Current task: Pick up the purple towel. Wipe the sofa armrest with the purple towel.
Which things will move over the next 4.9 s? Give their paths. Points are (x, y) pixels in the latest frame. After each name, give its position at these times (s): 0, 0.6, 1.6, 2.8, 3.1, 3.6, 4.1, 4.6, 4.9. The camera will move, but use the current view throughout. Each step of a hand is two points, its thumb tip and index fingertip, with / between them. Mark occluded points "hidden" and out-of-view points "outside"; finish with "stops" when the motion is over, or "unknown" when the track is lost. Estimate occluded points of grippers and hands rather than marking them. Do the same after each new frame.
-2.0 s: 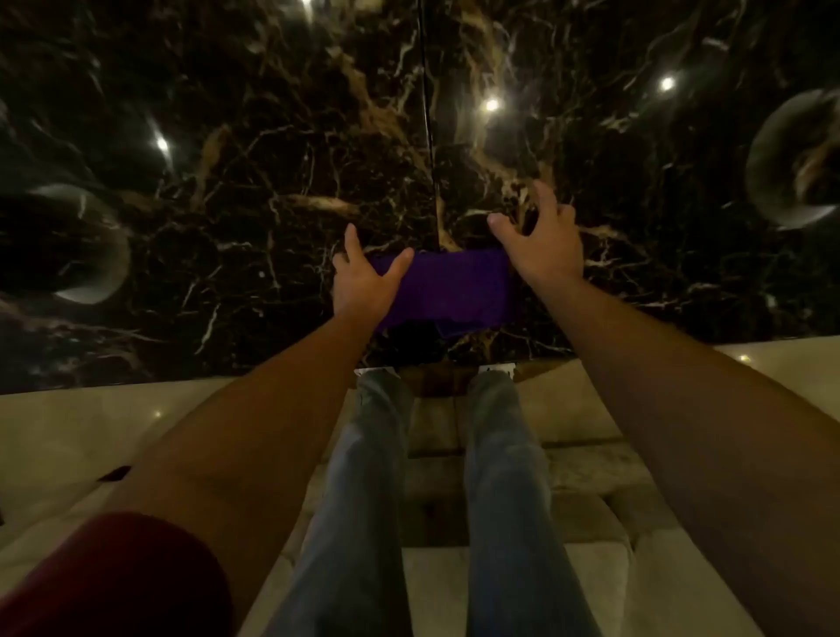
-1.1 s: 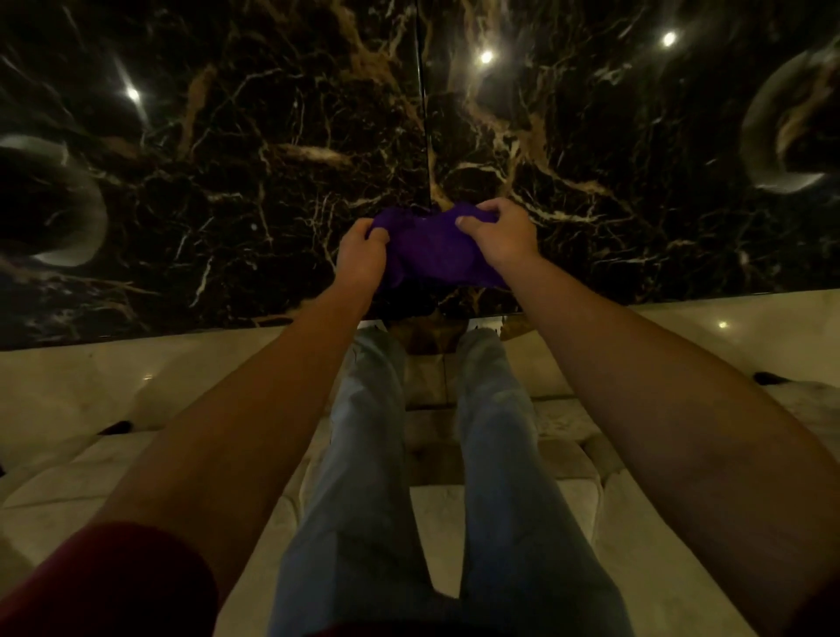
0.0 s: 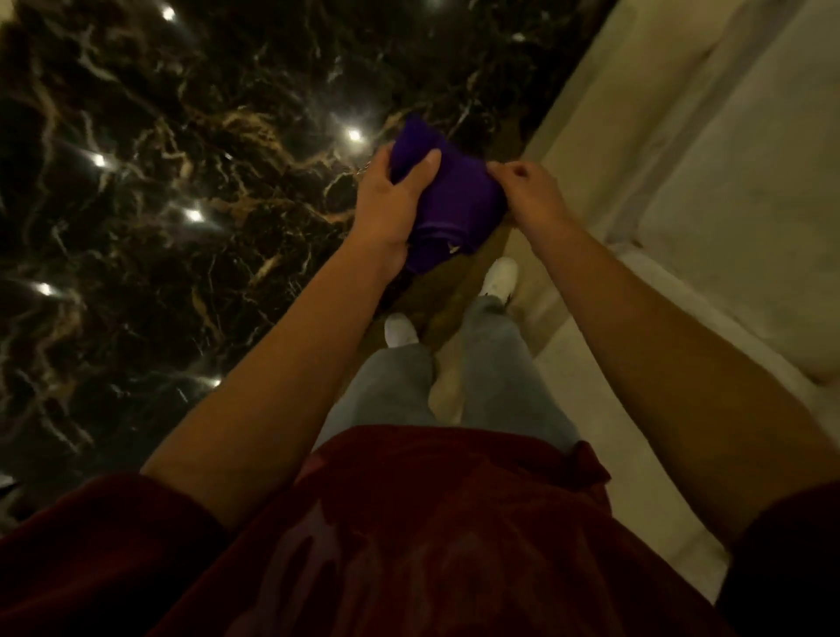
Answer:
purple towel: (448, 197) (800, 181) outside outside outside outside outside outside outside
left hand: (438, 158)/(422, 144) (837, 155)/(812, 123) outside outside outside outside outside outside outside
right hand: (490, 163)/(491, 175) outside/(806, 168) outside outside outside outside outside outside outside

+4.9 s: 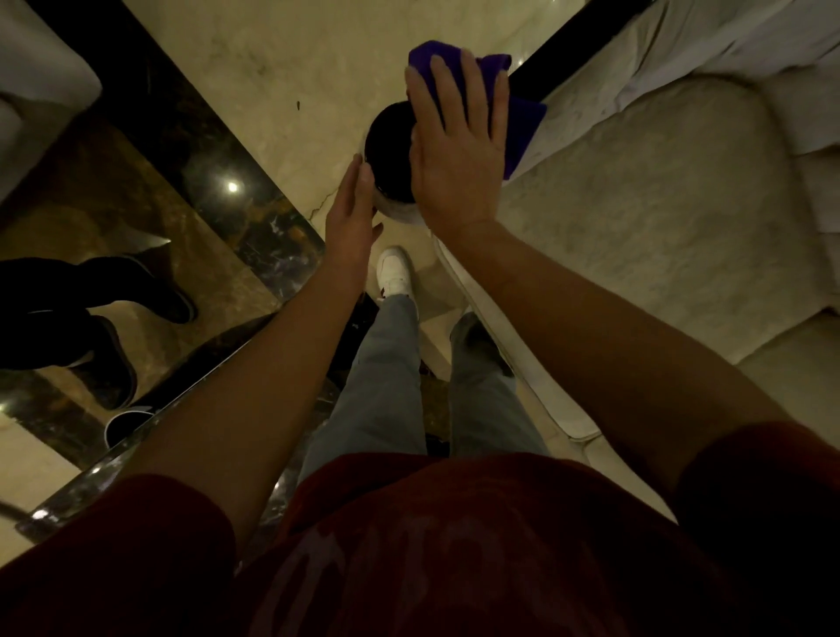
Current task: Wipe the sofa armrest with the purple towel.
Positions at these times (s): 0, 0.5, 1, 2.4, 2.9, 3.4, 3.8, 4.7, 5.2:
purple towel: (472, 102) outside outside outside outside outside outside outside outside
left hand: (367, 169)/(359, 161) (441, 126)/(414, 93) (532, 71)/(502, 49) outside outside outside outside outside outside
right hand: (426, 121)/(425, 73) outside outside outside outside outside outside outside outside

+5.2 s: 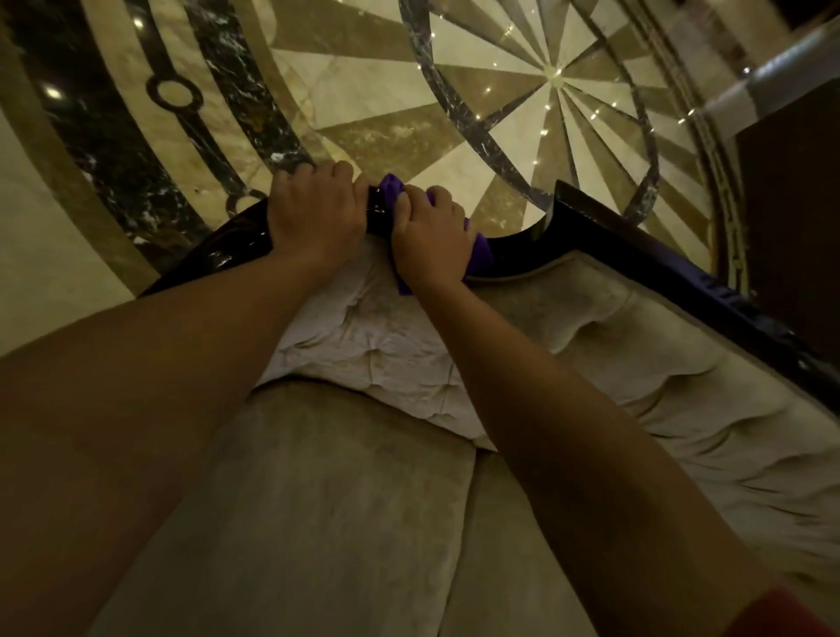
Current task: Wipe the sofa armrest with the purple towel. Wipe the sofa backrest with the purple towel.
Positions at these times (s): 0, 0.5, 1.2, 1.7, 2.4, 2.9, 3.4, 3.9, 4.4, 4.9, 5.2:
purple towel: (433, 230) (548, 229) (404, 215) (324, 178) (217, 291) (120, 517) outside outside outside outside outside
left hand: (360, 174)/(338, 187) (379, 190)/(335, 187) (245, 224)/(188, 165) (122, 303)/(105, 274) (18, 306)/(29, 287) outside/(23, 359) outside outside unknown
right hand: (406, 196)/(404, 198) (498, 244)/(517, 227) (393, 226)/(411, 186) (278, 206)/(294, 179) (159, 311)/(147, 273) (112, 469)/(131, 441) outside outside outside unknown

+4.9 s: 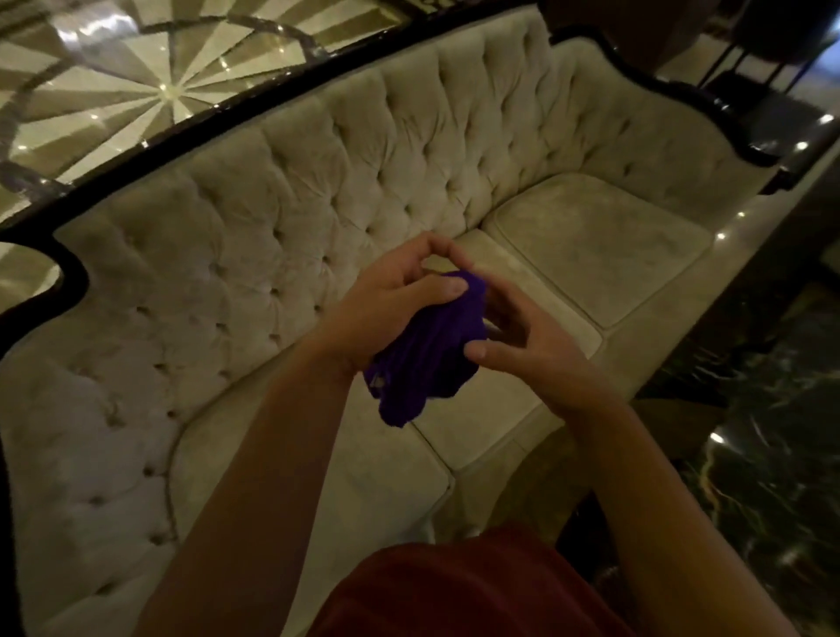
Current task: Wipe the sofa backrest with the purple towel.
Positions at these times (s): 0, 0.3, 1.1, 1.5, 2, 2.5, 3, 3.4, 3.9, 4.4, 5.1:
purple towel: (429, 348) (485, 362) outside (829, 218) (818, 152) outside outside (829, 100) (799, 111) (776, 127) (759, 147)
left hand: (461, 283)/(469, 265) (531, 266)/(497, 262) (831, 180)/(811, 179) outside/(831, 183) (809, 142)/(805, 139) outside outside (821, 67)/(808, 77) (742, 106)/(734, 112) (723, 105)/(688, 120) (720, 113)/(682, 128)
right hand: (459, 344)/(461, 284) (497, 370)/(490, 340) outside outside/(832, 183) (825, 132)/(825, 126) outside outside outside/(816, 109) (806, 101)/(804, 104) (773, 132)/(769, 131) (756, 136)/(756, 134)

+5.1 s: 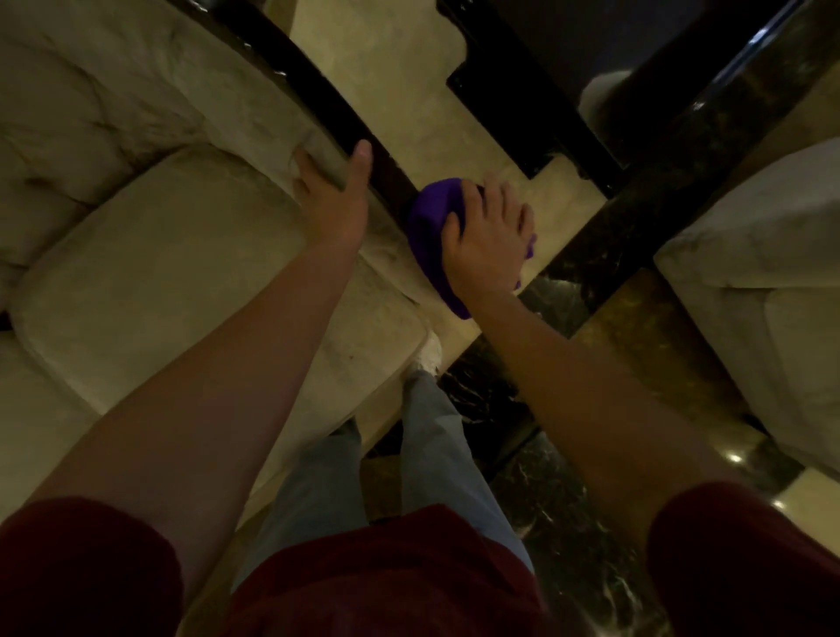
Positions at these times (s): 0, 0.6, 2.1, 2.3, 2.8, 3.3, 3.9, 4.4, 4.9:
purple towel: (459, 240) (452, 225) (221, 5) outside outside outside outside outside outside
left hand: (360, 144)/(299, 153) (312, 156)/(297, 165) (154, 30)/(157, 72) outside/(30, 16) outside outside outside outside unknown
right hand: (455, 212)/(473, 186) (408, 204)/(428, 187) outside outside outside outside outside outside outside

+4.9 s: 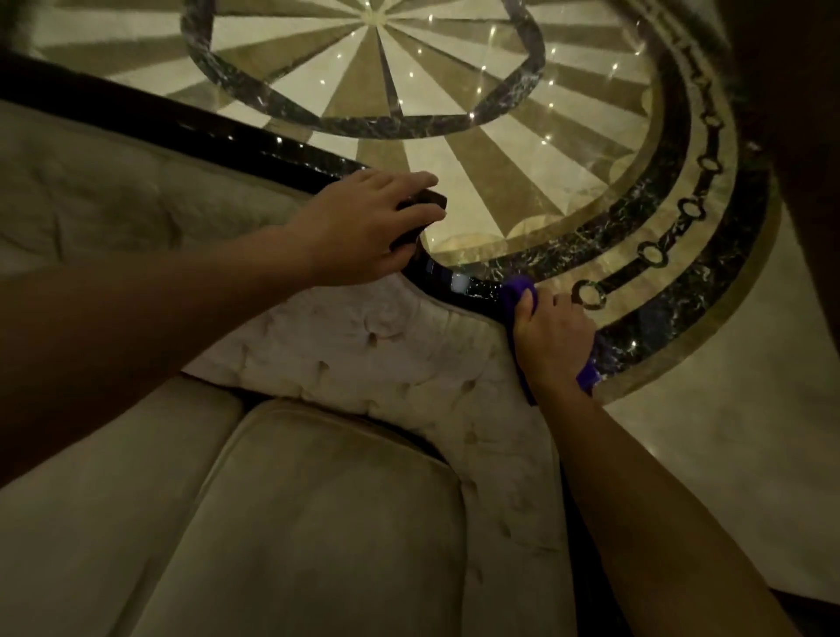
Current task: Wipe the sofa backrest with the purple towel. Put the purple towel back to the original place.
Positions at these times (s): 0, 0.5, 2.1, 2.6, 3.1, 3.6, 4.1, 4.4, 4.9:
purple towel: (535, 328) (524, 316) (544, 344) (566, 415) (582, 541) outside outside outside hidden
left hand: (414, 241)/(434, 202) (452, 215)/(394, 200) (409, 160)/(383, 176) (536, 383)/(542, 331) (564, 436)/(551, 395) (605, 579)/(580, 538) outside unknown
right hand: (531, 295)/(543, 306) (492, 277)/(504, 283) (554, 302)/(561, 328) (551, 403)/(607, 400) (567, 531)/(616, 519) outside outside outside unknown

